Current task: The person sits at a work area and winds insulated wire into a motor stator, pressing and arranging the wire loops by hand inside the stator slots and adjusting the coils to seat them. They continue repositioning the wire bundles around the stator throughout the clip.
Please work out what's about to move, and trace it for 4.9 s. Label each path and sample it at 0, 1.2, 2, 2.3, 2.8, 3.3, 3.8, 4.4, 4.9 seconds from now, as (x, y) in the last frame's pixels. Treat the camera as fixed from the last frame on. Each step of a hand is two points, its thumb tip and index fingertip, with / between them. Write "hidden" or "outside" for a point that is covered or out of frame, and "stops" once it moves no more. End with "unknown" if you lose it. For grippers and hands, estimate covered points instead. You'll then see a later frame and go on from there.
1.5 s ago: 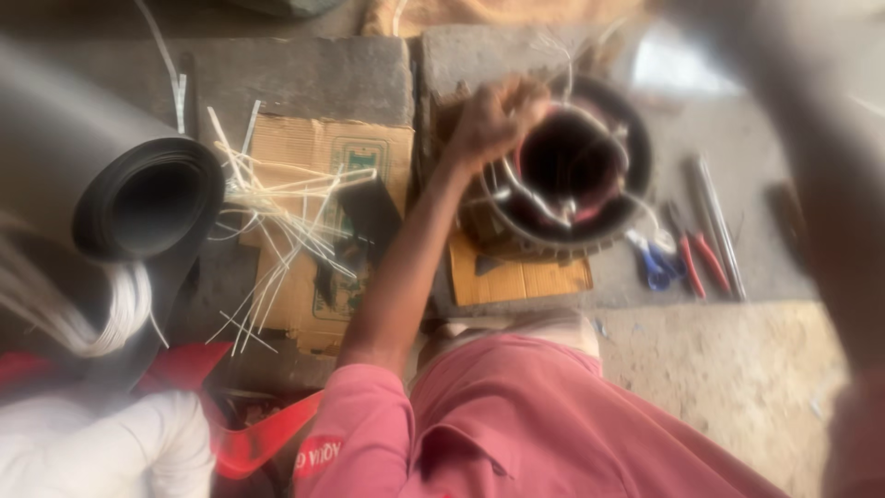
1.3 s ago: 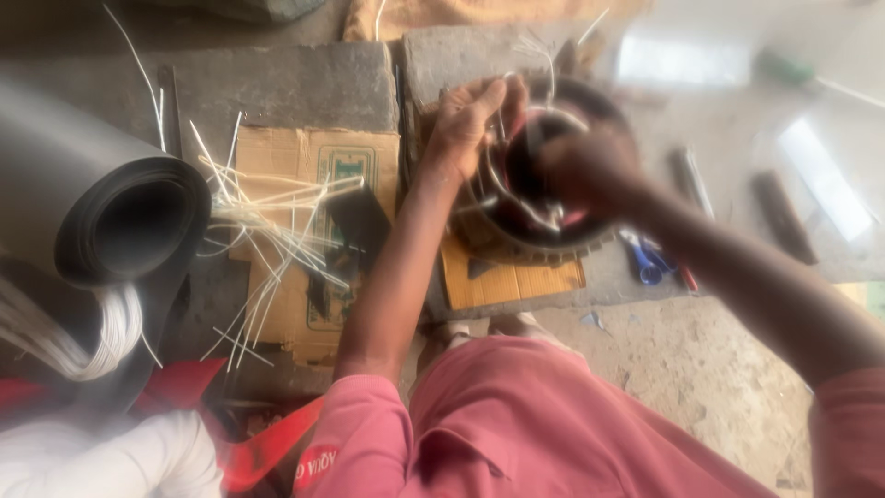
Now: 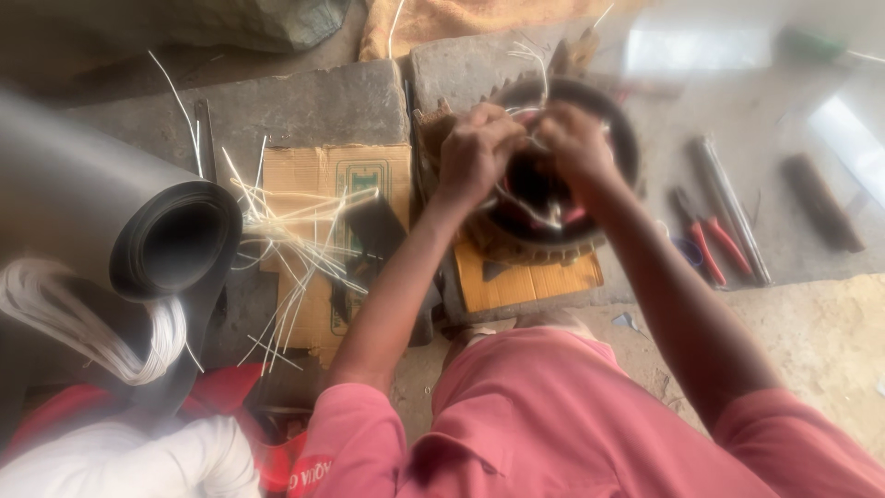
left hand: (522, 125)/(521, 129) (514, 125)/(513, 117) (509, 128)/(511, 114) (507, 123)/(512, 118) (472, 126)/(476, 107) (560, 260)/(568, 243) (612, 216)/(606, 201) (610, 212)/(599, 207) (602, 218)/(603, 201)
right hand: (537, 126)/(525, 116) (512, 178)/(505, 164) (514, 189)/(506, 180) (512, 188)/(505, 180) (561, 158)/(551, 149) (682, 213)/(648, 219) (579, 232)/(569, 233) (589, 224)/(573, 232) (601, 258)/(619, 225)

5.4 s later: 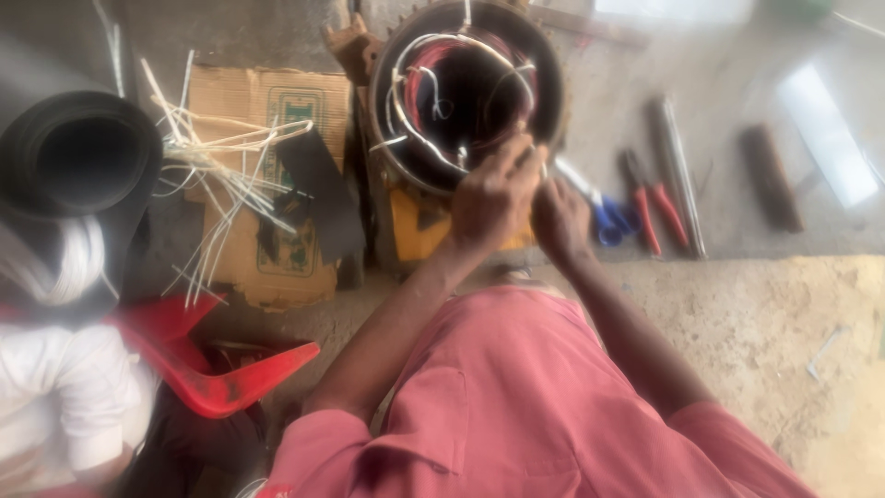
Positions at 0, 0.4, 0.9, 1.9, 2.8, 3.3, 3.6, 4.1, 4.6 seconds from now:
left hand: (536, 165)/(539, 148) (516, 206)/(518, 199) (449, 267)/(449, 257) (448, 338)/(442, 346) (397, 168)/(358, 140) (419, 159)/(376, 120) stops
right hand: (541, 189)/(542, 193) (562, 203)/(573, 185) (682, 133)/(650, 144) (636, 217)/(638, 207) (605, 77)/(591, 44) (596, 97)/(577, 55) (582, 112)/(565, 55) (578, 108)/(554, 64) (582, 109)/(558, 69)

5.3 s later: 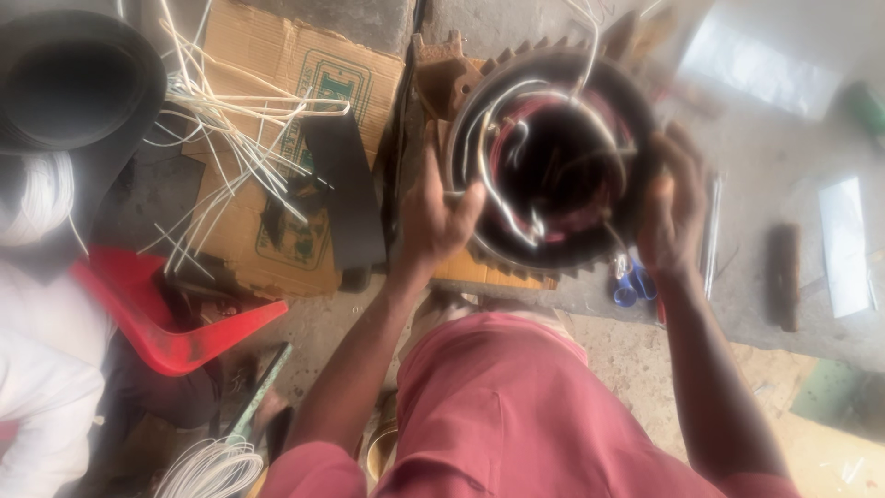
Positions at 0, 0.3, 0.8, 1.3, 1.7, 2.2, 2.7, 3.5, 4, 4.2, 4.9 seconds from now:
round finned motor stator with copper windings and white leads: (556, 159) (561, 161) (559, 169) (551, 188) (546, 191) (536, 193) (550, 181) (557, 169) stops
left hand: (470, 182)/(430, 121) (475, 183)/(438, 125) (474, 189)/(438, 127) (469, 196)/(432, 133) (466, 203)/(432, 139) (466, 201)/(435, 139) (469, 186)/(427, 130) (471, 184)/(436, 112) stops
right hand: (655, 185)/(647, 145) (480, 297)/(505, 225) (469, 267)/(488, 206) (515, 202)/(525, 130) (599, 138)/(583, 116) (611, 177)/(630, 179) (605, 172)/(640, 166) (472, 272)/(489, 210) (469, 264)/(494, 211) (468, 261)/(491, 210) (467, 264)/(487, 207)

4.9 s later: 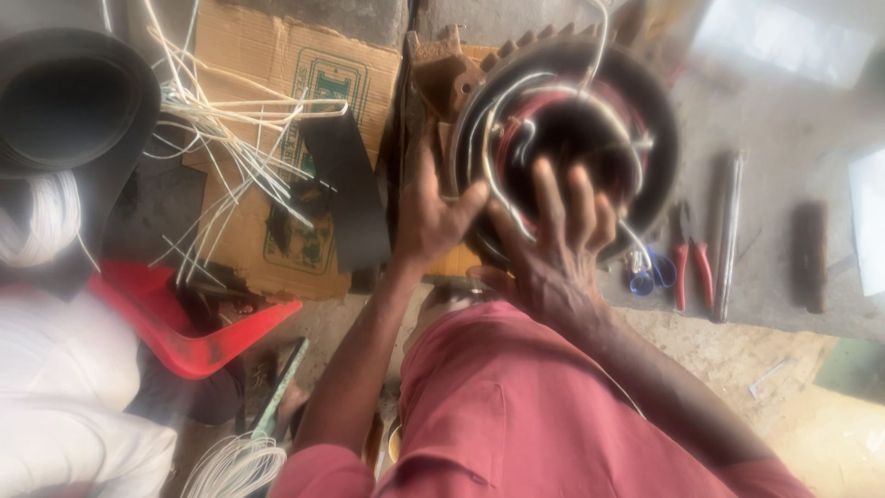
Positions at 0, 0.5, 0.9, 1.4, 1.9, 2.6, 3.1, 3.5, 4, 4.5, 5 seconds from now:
right hand: (478, 266)/(496, 205) (471, 262)/(494, 204) (464, 269)/(489, 205) (464, 270)/(492, 199) (497, 200)/(513, 123) (706, 121)/(660, 144) (608, 151)/(642, 138) (592, 158)/(639, 118) (467, 292)/(494, 208) (472, 284)/(495, 207) (478, 282)/(498, 208)

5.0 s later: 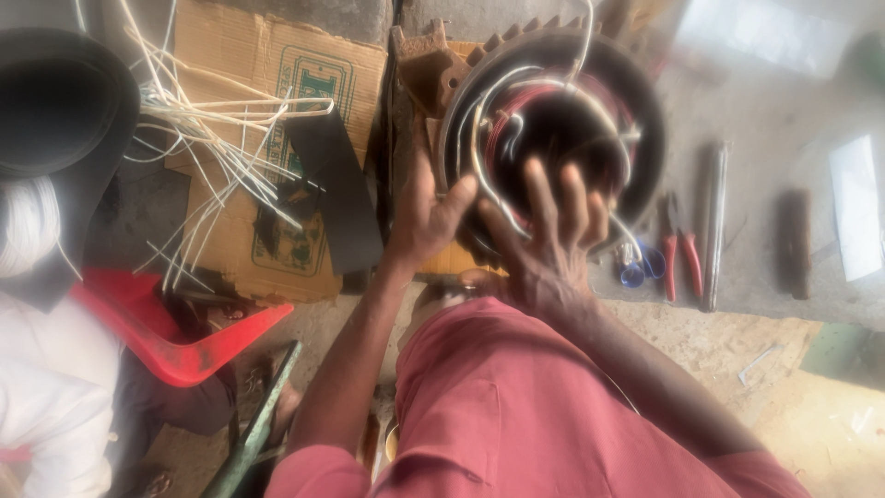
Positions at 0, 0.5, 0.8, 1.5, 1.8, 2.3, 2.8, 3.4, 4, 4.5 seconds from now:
round finned motor stator with copper windings and white leads: (552, 145) (552, 145) (551, 146) (550, 149) (550, 151) (547, 155) (547, 159) (541, 161) (550, 153) (552, 149)
left hand: (470, 177)/(438, 105) (471, 178)/(441, 106) (469, 180)/(431, 105) (469, 179)/(428, 101) (473, 176)/(428, 103) (468, 182)/(423, 108) (463, 186)/(430, 110) (462, 190)/(429, 117) (466, 181)/(420, 109) (467, 179)/(430, 106)
right hand: (469, 278)/(487, 203) (467, 278)/(488, 203) (469, 279)/(486, 204) (467, 272)/(487, 193) (480, 252)/(488, 183) (520, 160)/(518, 103) (671, 47)/(623, 74) (614, 150)/(629, 145) (594, 147)/(632, 117) (469, 283)/(488, 209)

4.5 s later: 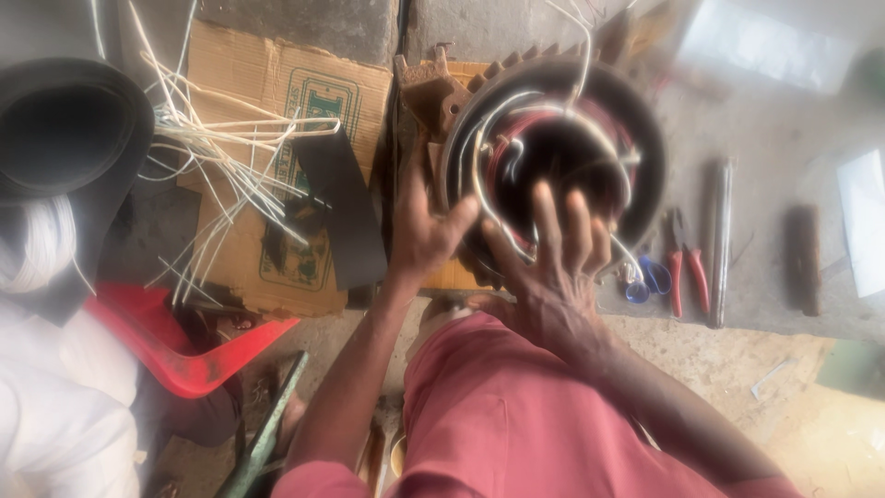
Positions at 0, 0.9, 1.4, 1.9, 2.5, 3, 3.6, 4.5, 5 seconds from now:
right hand: (471, 299)/(490, 226) (460, 299)/(487, 225) (466, 296)/(487, 220) (464, 292)/(489, 219) (462, 293)/(486, 219) (463, 290)/(486, 219) (468, 282)/(488, 223) (467, 292)/(492, 217) (461, 287)/(485, 206)

